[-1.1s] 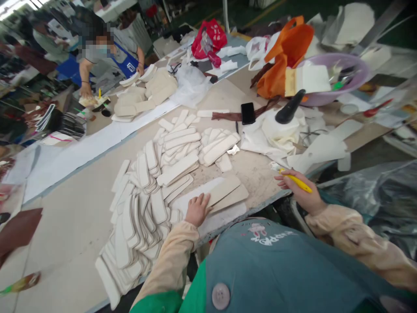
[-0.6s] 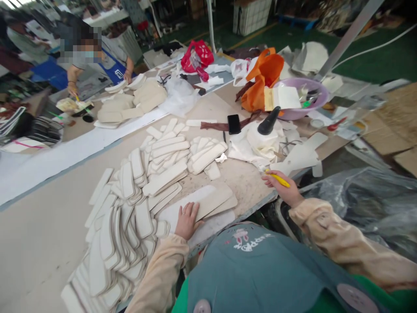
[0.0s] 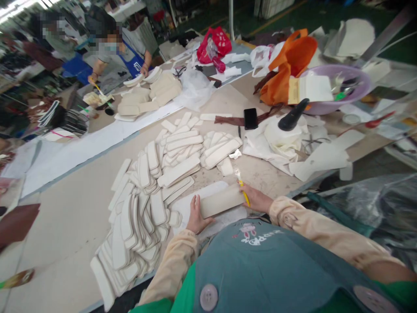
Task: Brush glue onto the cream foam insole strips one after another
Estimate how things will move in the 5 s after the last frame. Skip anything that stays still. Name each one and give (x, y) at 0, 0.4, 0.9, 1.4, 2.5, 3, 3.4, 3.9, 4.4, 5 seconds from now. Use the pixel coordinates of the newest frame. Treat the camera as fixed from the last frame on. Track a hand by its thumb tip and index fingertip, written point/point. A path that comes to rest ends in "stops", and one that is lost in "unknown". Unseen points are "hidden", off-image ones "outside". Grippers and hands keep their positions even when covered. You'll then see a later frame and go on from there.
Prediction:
yellow-handled glue brush: (243, 190) (241, 192) (315, 152) (305, 146) (308, 152) (277, 175) (248, 195) (208, 206) (230, 198) (221, 206)
left hand: (214, 219)/(198, 196) (211, 219)/(200, 198) (209, 215)/(203, 197) (205, 218)/(196, 201) (205, 217)/(198, 202) (207, 221)/(197, 203) stops
right hand: (245, 203)/(239, 193) (240, 203)/(236, 192) (309, 144)/(304, 151) (295, 142)/(294, 148) (300, 153)/(296, 151) unknown

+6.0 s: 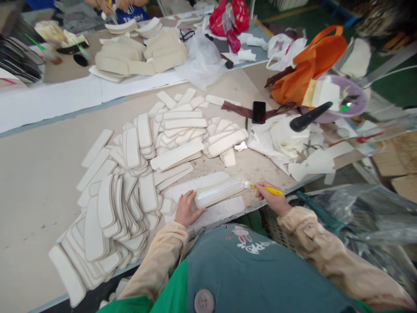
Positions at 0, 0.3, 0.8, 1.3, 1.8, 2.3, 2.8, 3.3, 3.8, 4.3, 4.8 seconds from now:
yellow-handled glue brush: (265, 189) (262, 187) (280, 189) (282, 196) (275, 191) (285, 191) (276, 200) (254, 183) (250, 181) (248, 181) (225, 201)
cream foam insole strip: (177, 155) (177, 155) (177, 155) (182, 150) (183, 152) (203, 161) (239, 214) (222, 191) stops
left hand: (205, 209)/(197, 193) (204, 209)/(196, 192) (188, 191)/(184, 179) (178, 161)/(175, 161) (172, 158)/(173, 161) (182, 171)/(187, 169) (214, 227)/(212, 224) (195, 201)/(192, 196) stops
right hand: (258, 187)/(256, 189) (255, 185)/(253, 187) (273, 187)/(269, 185) (274, 193)/(270, 190) (266, 190)/(263, 184) (272, 194)/(274, 185) (261, 200)/(268, 196) (246, 185)/(249, 182) (242, 184)/(245, 181) (240, 184)/(243, 181) (223, 207)/(221, 201)

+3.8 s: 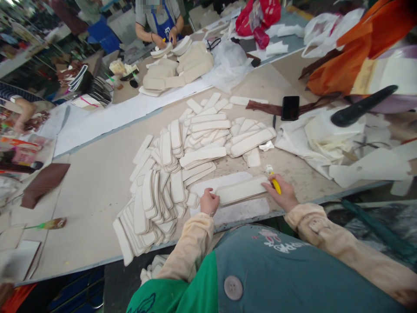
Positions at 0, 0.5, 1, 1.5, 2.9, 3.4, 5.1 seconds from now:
yellow-handled glue brush: (274, 182) (272, 182) (246, 199) (269, 184) (283, 152) (277, 138) (275, 140)
beige backing strip: (242, 197) (242, 197) (242, 197) (242, 197) (246, 178) (244, 183) (238, 178)
cream foam insole strip: (241, 190) (240, 190) (241, 189) (240, 189) (245, 178) (243, 184) (237, 178)
left hand: (216, 197)/(213, 190) (218, 196)/(214, 192) (218, 195)/(215, 191) (218, 195)/(216, 190) (243, 179)/(244, 181) (236, 180)/(244, 186) (218, 195)/(221, 198)
right hand: (265, 184)/(269, 182) (263, 184)/(267, 181) (243, 205)/(241, 199) (263, 190)/(262, 182) (263, 159)/(272, 153) (259, 147)/(265, 140) (261, 145)/(266, 144)

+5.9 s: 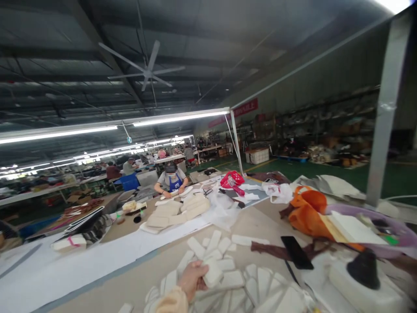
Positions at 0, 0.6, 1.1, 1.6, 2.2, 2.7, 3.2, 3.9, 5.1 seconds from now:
left hand: (212, 267)/(211, 271) outside/(196, 305) unknown

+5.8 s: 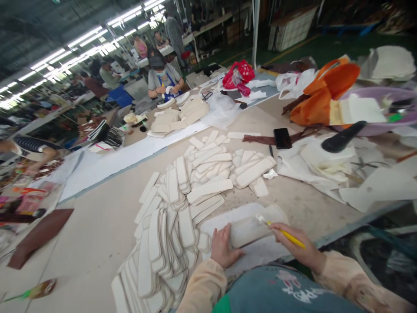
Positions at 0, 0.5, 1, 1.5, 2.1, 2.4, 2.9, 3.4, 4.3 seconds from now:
yellow-handled glue brush: (283, 233) (305, 231) (311, 215) (310, 230) (310, 222) (305, 220) (307, 216) (294, 210) (290, 211)
cream foam insole strip: (210, 190) (215, 187) (214, 187) (270, 241) (268, 235) (267, 236) (263, 231) (258, 224) (257, 225)
left hand: (243, 254)/(231, 225) (214, 195)/(213, 190) (207, 183)/(209, 183) (256, 239)/(259, 244) (242, 255)/(239, 254) (241, 248)/(236, 239) (239, 245)/(238, 245) (234, 233)/(229, 227) (233, 233)/(230, 228)
right hand: (277, 235)/(271, 229) (294, 226)/(288, 221) (301, 216)/(297, 209) (297, 230)/(300, 227) (296, 224)/(301, 221) (291, 225)/(296, 220) (291, 220)/(298, 215) (283, 213)/(288, 212) (280, 212)/(285, 213)

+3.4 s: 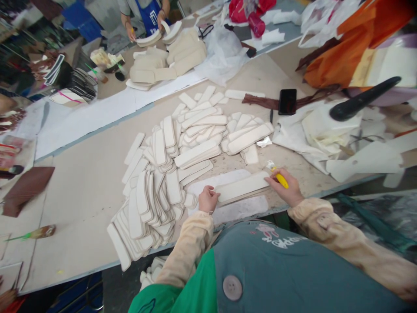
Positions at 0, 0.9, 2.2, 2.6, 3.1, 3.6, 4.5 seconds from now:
yellow-handled glue brush: (279, 177) (274, 177) (274, 180) (278, 177) (286, 156) (299, 119) (294, 120)
beige backing strip: (243, 194) (243, 194) (243, 194) (243, 194) (247, 181) (261, 170) (252, 175)
cream foam insole strip: (242, 187) (240, 188) (240, 187) (243, 187) (246, 179) (260, 169) (250, 174)
left hand: (218, 194)/(214, 189) (217, 194)/(215, 190) (217, 193)/(215, 189) (217, 195)/(215, 190) (224, 184)/(230, 177) (247, 204)/(247, 195) (237, 201)/(239, 196)
right hand: (267, 179)/(273, 178) (265, 178)/(269, 179) (264, 184)/(266, 177) (266, 180)/(269, 174) (263, 169)/(271, 154) (276, 132)/(288, 120) (271, 133)/(281, 122)

